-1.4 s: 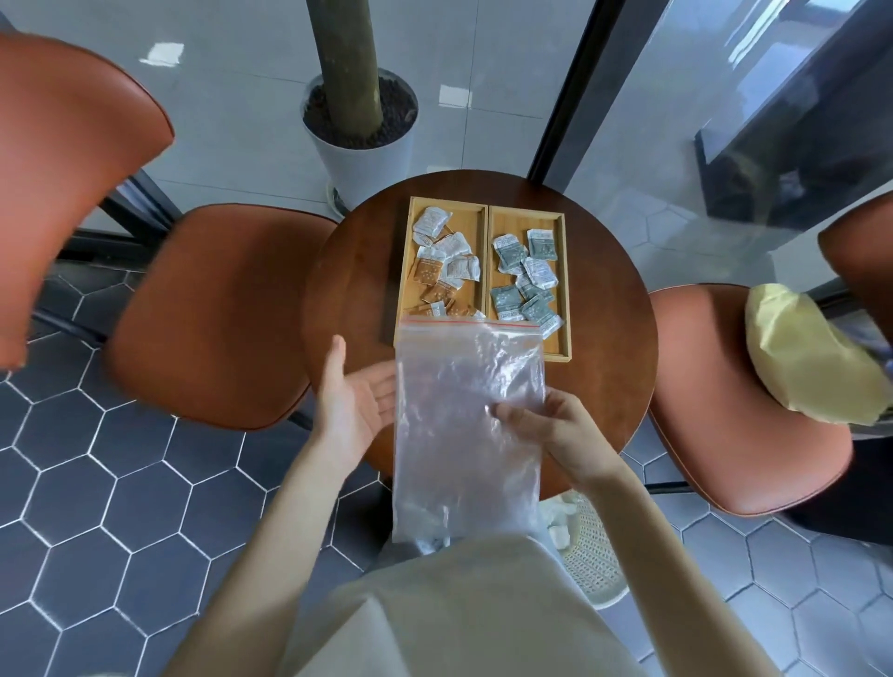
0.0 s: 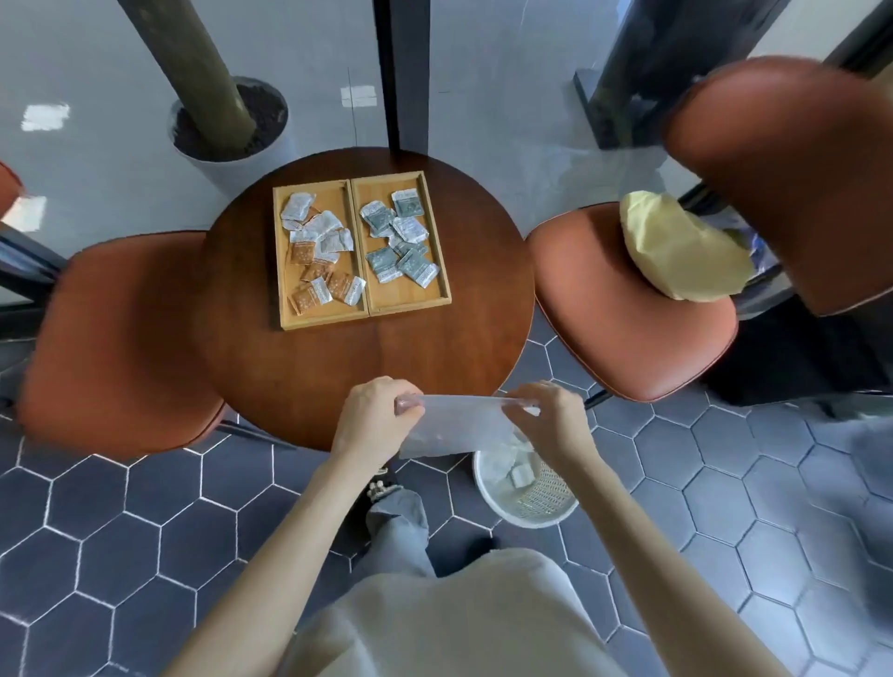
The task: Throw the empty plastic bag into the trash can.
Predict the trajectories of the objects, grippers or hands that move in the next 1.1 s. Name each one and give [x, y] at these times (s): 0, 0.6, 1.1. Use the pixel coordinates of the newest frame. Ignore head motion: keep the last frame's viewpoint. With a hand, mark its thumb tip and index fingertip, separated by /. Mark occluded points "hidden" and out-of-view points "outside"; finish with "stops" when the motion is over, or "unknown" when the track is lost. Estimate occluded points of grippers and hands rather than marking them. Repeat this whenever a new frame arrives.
clear plastic zip bag: [460, 423] [588, 510] [589, 471]
left hand: [417, 404]/[422, 400] [560, 483]/[565, 476] [503, 452]/[494, 402]
right hand: [508, 408]/[506, 398] [628, 544]/[622, 538] [602, 511]/[607, 506]

